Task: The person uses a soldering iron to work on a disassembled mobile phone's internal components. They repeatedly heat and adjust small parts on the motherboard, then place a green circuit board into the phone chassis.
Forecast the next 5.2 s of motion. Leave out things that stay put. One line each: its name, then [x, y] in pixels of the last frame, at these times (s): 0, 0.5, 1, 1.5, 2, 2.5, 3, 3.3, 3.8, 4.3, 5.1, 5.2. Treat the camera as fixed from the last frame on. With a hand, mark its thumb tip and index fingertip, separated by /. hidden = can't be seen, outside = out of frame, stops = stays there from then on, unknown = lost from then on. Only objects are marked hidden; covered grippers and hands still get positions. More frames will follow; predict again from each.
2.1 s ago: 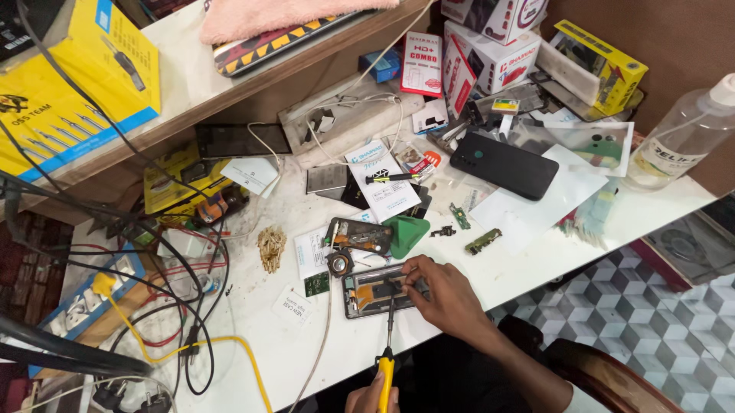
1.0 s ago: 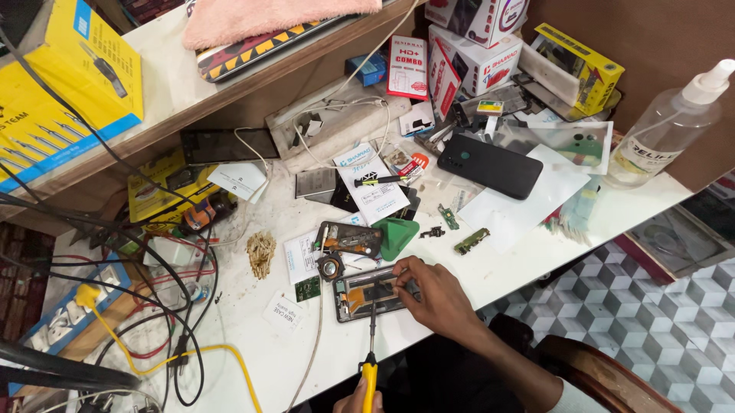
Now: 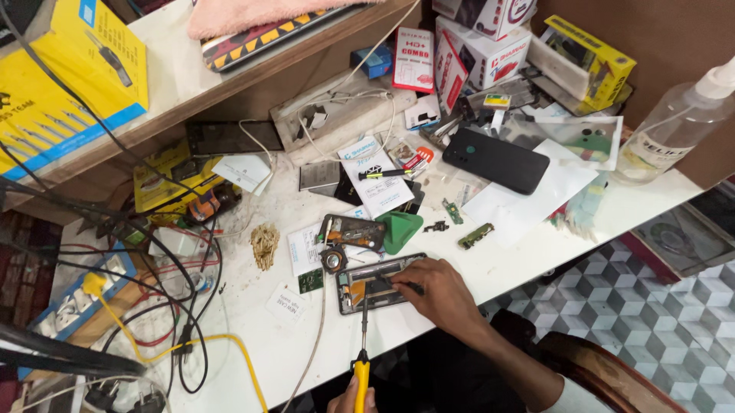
yellow soldering iron: [362, 374] [358, 375] [355, 378] [291, 377] [242, 334] [245, 318] [247, 322] [256, 339] [340, 386] [358, 405] [366, 380] [365, 379]
black tweezers: [409, 285] [401, 285] [400, 281] [398, 284] [394, 290] [393, 292] [395, 293] [394, 291] [404, 284] [398, 288] stops
left hand: [373, 384]/[359, 373] [367, 392]/[350, 380] [363, 396]/[348, 384] [297, 392]/[279, 378] [250, 341]/[233, 330] [253, 326]/[237, 313] [253, 327]/[238, 313] [264, 350]/[246, 340] [349, 395]/[328, 389] outside/[351, 407] [372, 395]/[358, 379] [372, 393]/[358, 379]
right hand: [398, 291]/[395, 280] [393, 290]/[391, 279] [394, 287]/[393, 281] [388, 289]/[387, 278] [384, 296]/[383, 284] [384, 298]/[382, 287] [385, 299]/[383, 288] [385, 298]/[383, 287] [393, 290]/[391, 280] [389, 294]/[385, 283] stops

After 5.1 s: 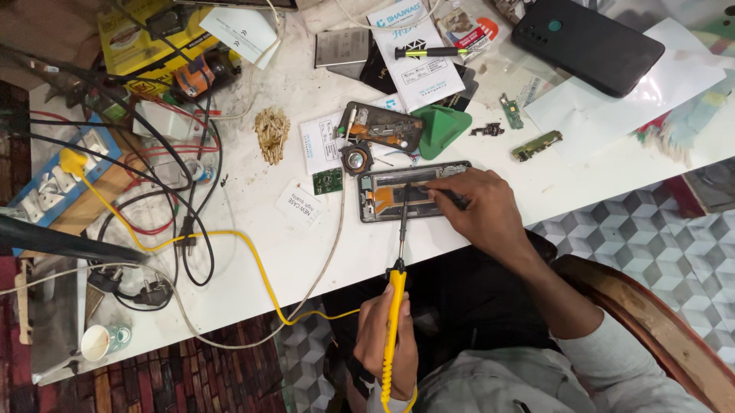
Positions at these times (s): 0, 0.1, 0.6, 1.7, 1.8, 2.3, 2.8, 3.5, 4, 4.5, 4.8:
left hand: [403, 300]/[389, 284] [403, 299]/[390, 284] [408, 300]/[396, 282] [402, 298]/[388, 280] [404, 299]/[391, 280] [394, 300]/[383, 283] [400, 299]/[389, 283] [399, 299]/[390, 282] [414, 300]/[407, 281] [409, 302]/[396, 284] [417, 301]/[406, 283]

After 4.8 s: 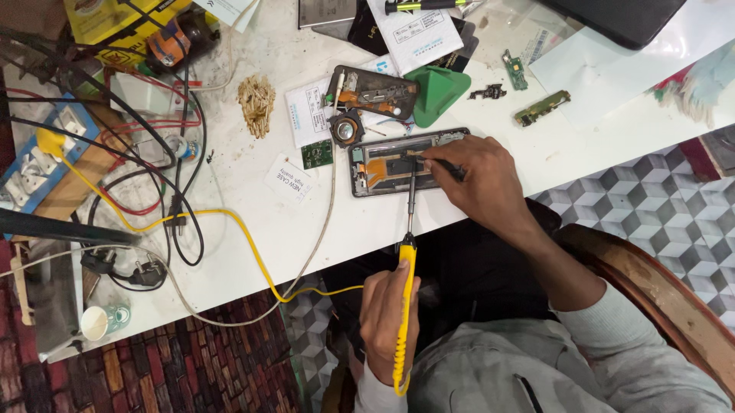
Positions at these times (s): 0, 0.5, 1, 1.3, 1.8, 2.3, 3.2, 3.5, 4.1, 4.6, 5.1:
yellow soldering iron: [407, 258] [378, 253] [381, 253] [382, 252] [384, 252] [391, 249] [371, 258] [318, 253] [247, 194] [250, 186] [251, 187]
left hand: [414, 275]/[403, 257] [381, 272]/[368, 251] [384, 269]/[371, 250] [385, 269]/[372, 250] [386, 270]/[374, 250] [397, 270]/[385, 250] [377, 278]/[366, 260] [327, 269]/[310, 252] [256, 204]/[238, 187] [263, 195]/[242, 175] [263, 197]/[244, 177]

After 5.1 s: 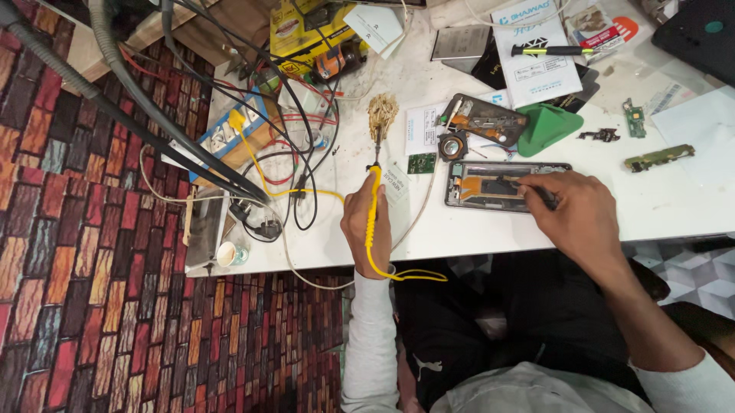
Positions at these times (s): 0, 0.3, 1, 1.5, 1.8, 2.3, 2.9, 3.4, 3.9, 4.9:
yellow soldering iron: [376, 180] [387, 200] [477, 270] [491, 266] stops
black tweezers: [537, 189] [537, 188] [543, 174] [546, 178] stops
left hand: [382, 190]/[373, 171] [391, 217]/[380, 197] [484, 294]/[468, 270] [496, 288]/[481, 268] [496, 287]/[481, 267] [497, 284]/[483, 263] [494, 282]/[481, 262] stops
right hand: [525, 192]/[526, 181] [526, 190]/[526, 179] [529, 179]/[528, 167] stops

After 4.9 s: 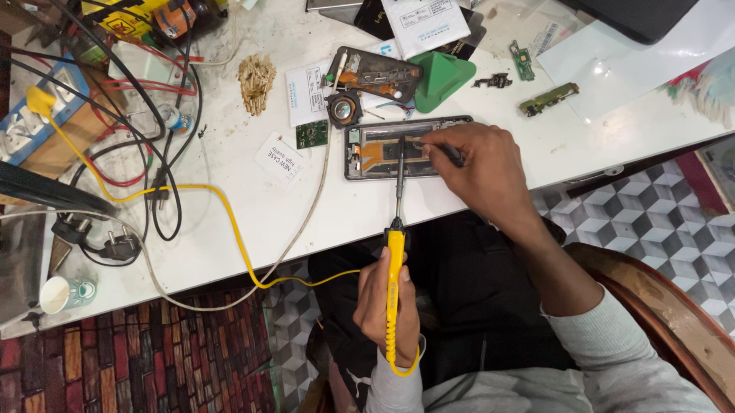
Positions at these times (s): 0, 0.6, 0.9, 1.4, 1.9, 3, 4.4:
right hand: [429, 150]/[427, 141] [431, 151]/[427, 141] [429, 151]/[427, 140] [428, 152]/[426, 141] [433, 147]/[429, 136] [443, 142]/[438, 129] [440, 143]/[435, 132]

